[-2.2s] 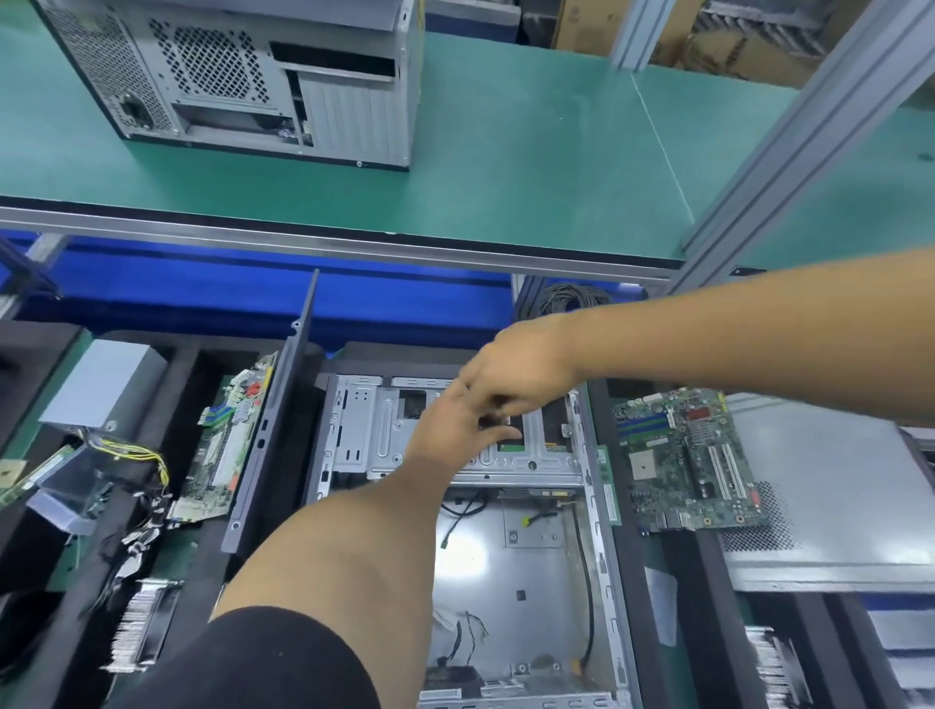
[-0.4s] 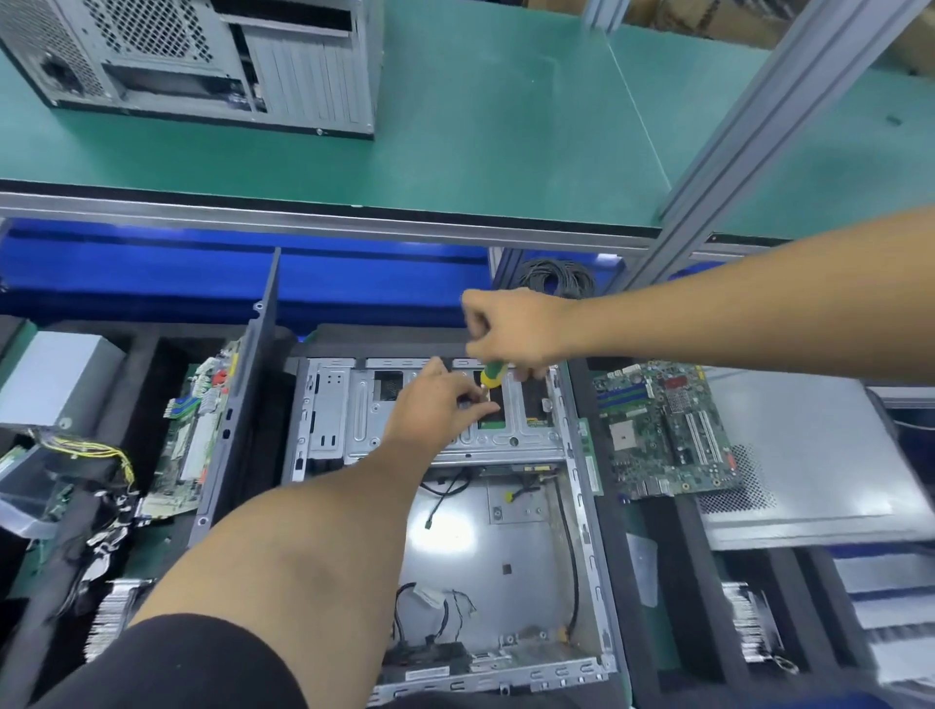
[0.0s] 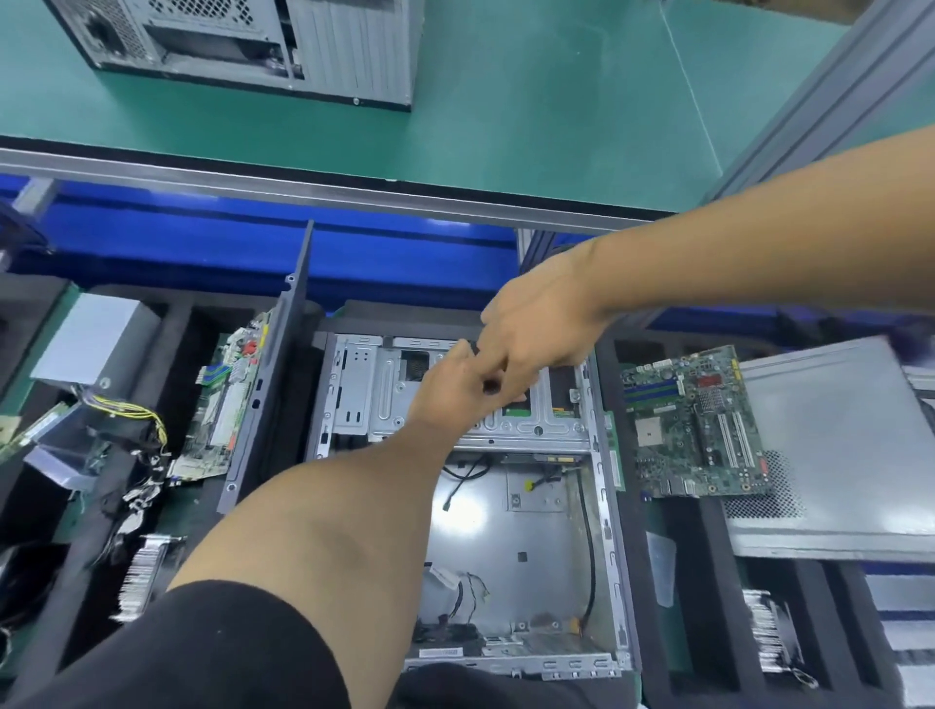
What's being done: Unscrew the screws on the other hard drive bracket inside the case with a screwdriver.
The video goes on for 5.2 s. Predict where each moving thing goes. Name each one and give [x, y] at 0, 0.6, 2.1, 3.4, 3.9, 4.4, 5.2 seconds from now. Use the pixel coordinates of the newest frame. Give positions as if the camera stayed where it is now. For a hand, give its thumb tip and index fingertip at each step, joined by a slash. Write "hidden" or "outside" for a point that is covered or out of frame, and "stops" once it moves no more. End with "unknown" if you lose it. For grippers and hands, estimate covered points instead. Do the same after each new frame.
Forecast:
green and yellow screwdriver: [522, 368] [519, 368] [522, 359] [580, 398] [590, 397] [616, 416] [577, 411]
left hand: [524, 392]/[504, 376] [523, 404]/[511, 373] [518, 390]/[506, 387] [519, 402]/[506, 386] [495, 373]/[503, 378] [501, 386]/[515, 377] [526, 437]/[516, 430]

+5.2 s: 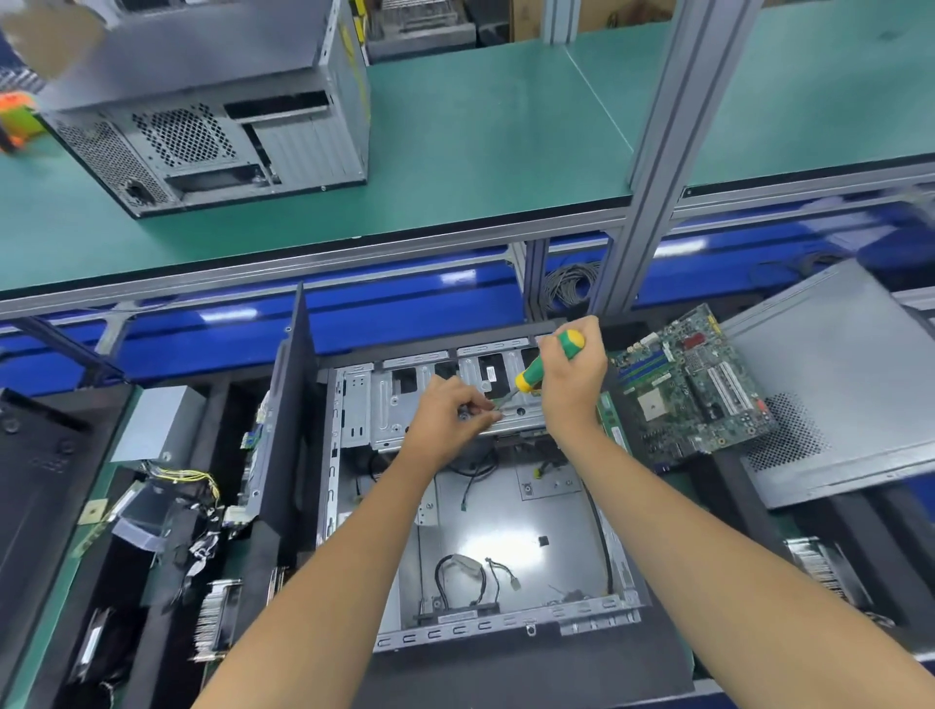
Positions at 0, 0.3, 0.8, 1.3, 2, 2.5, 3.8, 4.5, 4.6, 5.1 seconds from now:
green and yellow screwdriver: [530, 377] [501, 372] [492, 374] [494, 374] [489, 372] [485, 376] [479, 388] stops
left hand: [504, 417]/[493, 413] [501, 417]/[490, 411] [476, 385]/[476, 383] [477, 382]/[473, 376] [480, 384]/[476, 377] [483, 422]/[480, 407] [500, 419]/[485, 416] stops
right hand: [545, 340]/[556, 345] [491, 341]/[505, 337] [485, 354]/[486, 344] [487, 354]/[492, 344] [479, 353]/[488, 344] [470, 355]/[480, 342] [459, 368]/[475, 364] [463, 352]/[477, 358] [474, 356]/[475, 374] [470, 349]/[471, 355]

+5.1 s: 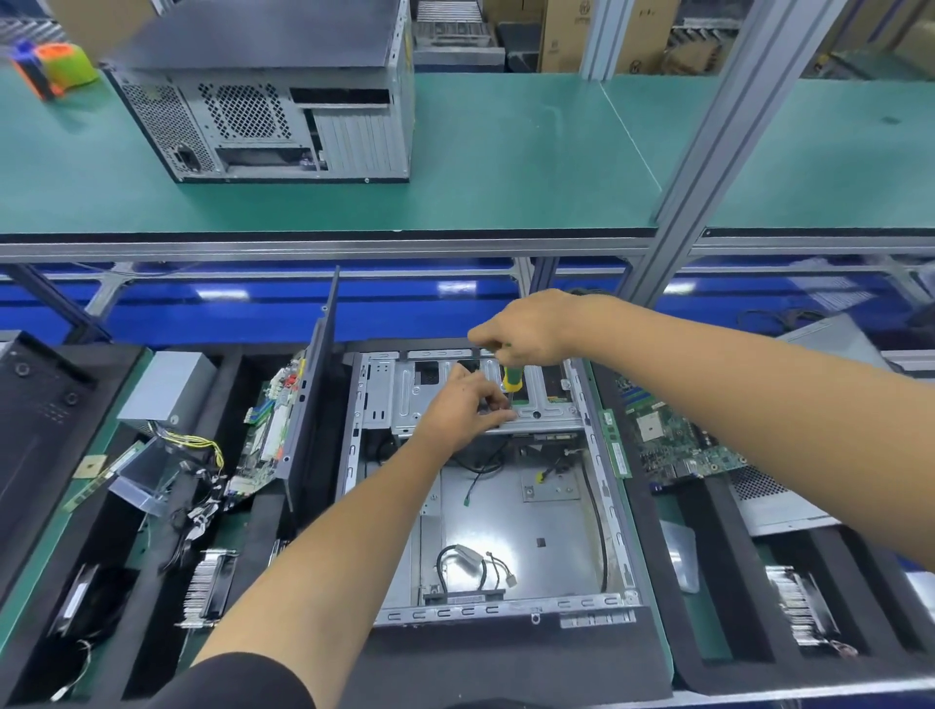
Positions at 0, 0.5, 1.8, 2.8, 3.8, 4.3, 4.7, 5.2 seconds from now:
green and yellow screwdriver: [513, 380] [511, 380] [514, 383] [514, 381] [514, 379] [525, 364] [546, 378] [545, 385]
left hand: [519, 416]/[502, 412] [518, 418]/[503, 413] [519, 417]/[505, 412] [519, 417]/[505, 412] [520, 420]/[507, 411] [502, 396]/[504, 402] [512, 413]/[506, 408] [508, 406]/[504, 404]
right hand: [508, 345]/[508, 351] [523, 364]/[506, 381] [508, 355]/[499, 349] [514, 360]/[494, 354] [523, 364]/[499, 355] [524, 340]/[522, 336] [541, 354]/[540, 352] [536, 363]/[536, 361]

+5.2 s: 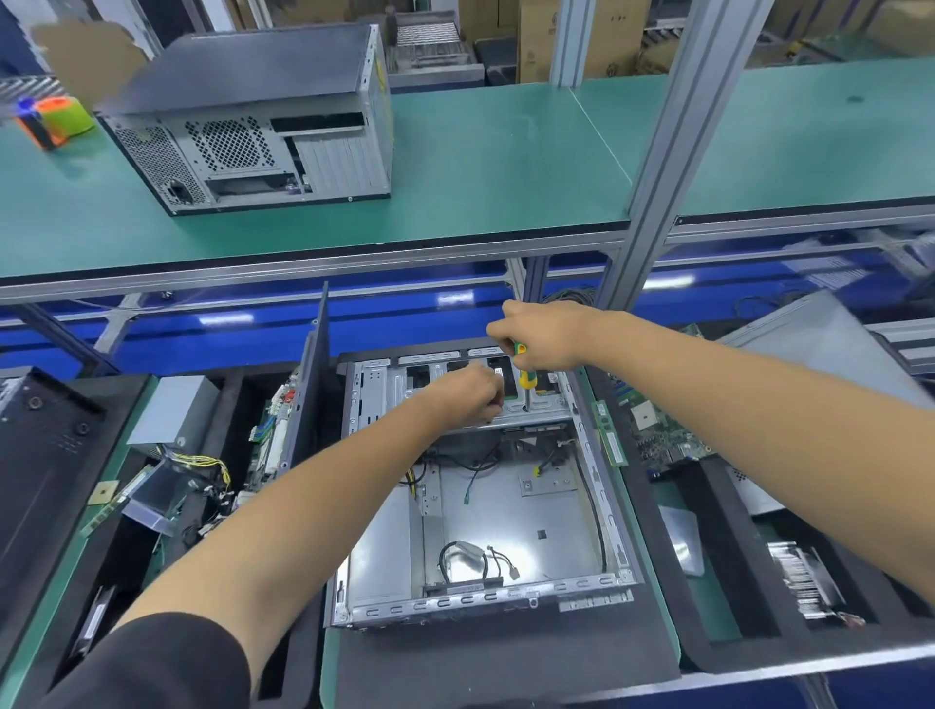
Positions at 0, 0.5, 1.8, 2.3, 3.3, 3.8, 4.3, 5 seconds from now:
green and yellow screwdriver: [526, 376] [529, 377] [528, 374] [534, 374] [572, 363] stops
left hand: [496, 401]/[493, 400] [495, 403]/[492, 401] [489, 386]/[480, 382] [508, 405]/[502, 407] [560, 391]/[558, 392] [562, 391]/[563, 395] [558, 392]/[554, 395] [564, 396]/[553, 392]
right hand: [516, 356]/[515, 354] [520, 358]/[520, 355] [517, 354]/[517, 350] [527, 357]/[528, 350] [562, 340]/[567, 336] [565, 338]/[572, 333] [553, 325]/[572, 324] [574, 347]/[566, 346]

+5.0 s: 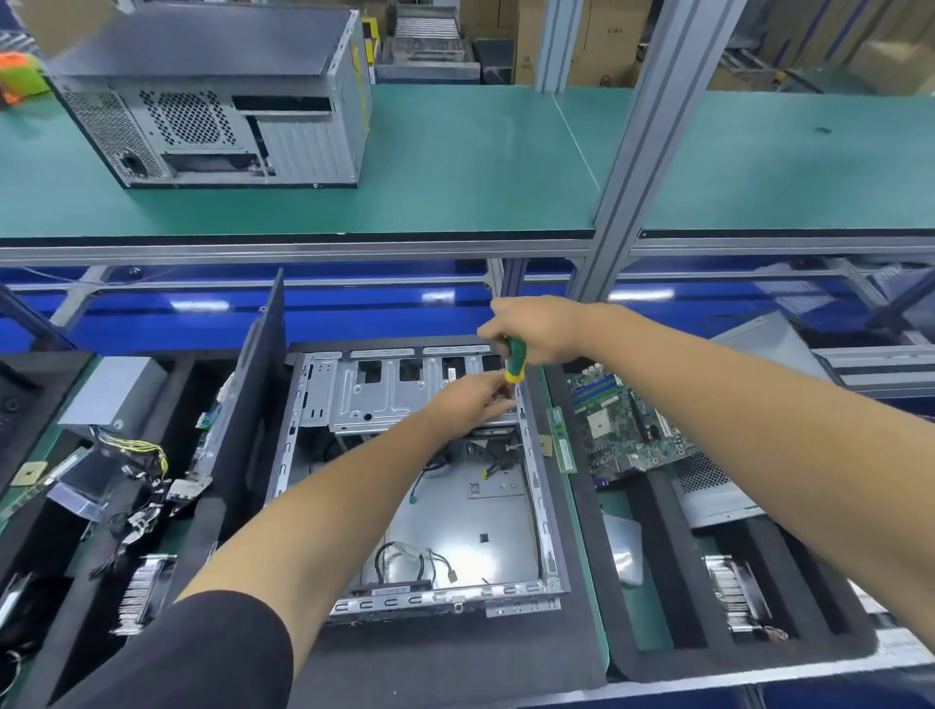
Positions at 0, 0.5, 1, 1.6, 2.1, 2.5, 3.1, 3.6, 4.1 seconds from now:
right hand: [521, 352]/[512, 351] [504, 333]/[519, 340] [534, 350]/[508, 340] [502, 348]/[484, 336] [525, 348]/[503, 363] [511, 334]/[507, 342] [511, 342]/[491, 337] [482, 331]/[489, 329] [514, 344]/[486, 341]

